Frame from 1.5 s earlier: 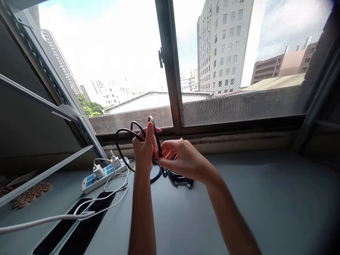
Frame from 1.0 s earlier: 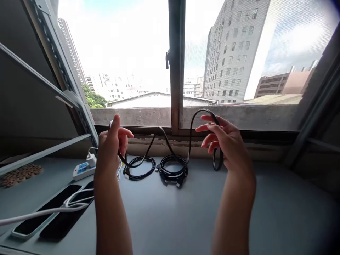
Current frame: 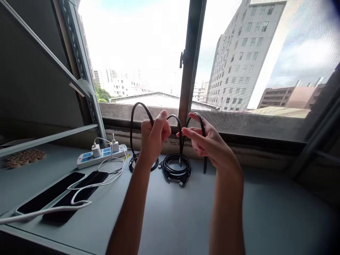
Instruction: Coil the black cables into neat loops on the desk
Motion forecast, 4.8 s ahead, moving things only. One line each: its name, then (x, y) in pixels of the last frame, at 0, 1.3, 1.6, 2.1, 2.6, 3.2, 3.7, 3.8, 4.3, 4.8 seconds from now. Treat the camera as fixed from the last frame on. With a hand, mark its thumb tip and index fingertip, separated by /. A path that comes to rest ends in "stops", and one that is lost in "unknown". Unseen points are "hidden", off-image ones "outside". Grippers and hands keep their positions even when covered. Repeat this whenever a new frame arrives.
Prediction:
thick black HDMI cable: (173, 127) (182, 149) (187, 147) (188, 140) (186, 146) (193, 124) (185, 120) (189, 120) (189, 124) (186, 131)
left hand: (169, 111)/(165, 141) (177, 129)/(169, 121) (180, 131)/(180, 123) (179, 119)/(171, 135) (175, 124)/(165, 135) unknown
right hand: (181, 130)/(189, 115) (184, 133)/(181, 124) (188, 130)/(185, 124) (192, 125)/(198, 139) (187, 127)/(204, 147) (193, 120)/(201, 140) (195, 117)/(199, 135) (201, 115)/(202, 131) (198, 118)/(208, 101) (195, 118)/(198, 105)

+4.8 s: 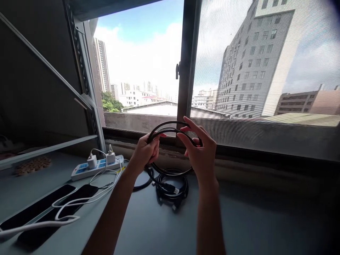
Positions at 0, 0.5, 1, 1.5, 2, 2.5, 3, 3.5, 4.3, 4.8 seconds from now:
thick black HDMI cable: (173, 147) (168, 151) (167, 156) (174, 153) (171, 149) (171, 160) (168, 156) (162, 159) (176, 176) (174, 179)
left hand: (161, 135)/(166, 138) (162, 138)/(163, 144) (168, 138)/(167, 142) (172, 136)/(171, 140) (165, 132)/(165, 139) (162, 132)/(155, 151) (155, 132)/(152, 145) (159, 148)/(159, 144) (169, 169)/(167, 173) (165, 176)/(163, 174)
right hand: (181, 133)/(184, 119) (174, 133)/(177, 120) (178, 137)/(175, 132) (184, 136)/(187, 136) (182, 135)/(183, 148) (175, 142)/(186, 168) (172, 138)/(174, 131) (172, 147)/(174, 133) (190, 173)/(187, 173) (185, 179)/(188, 173)

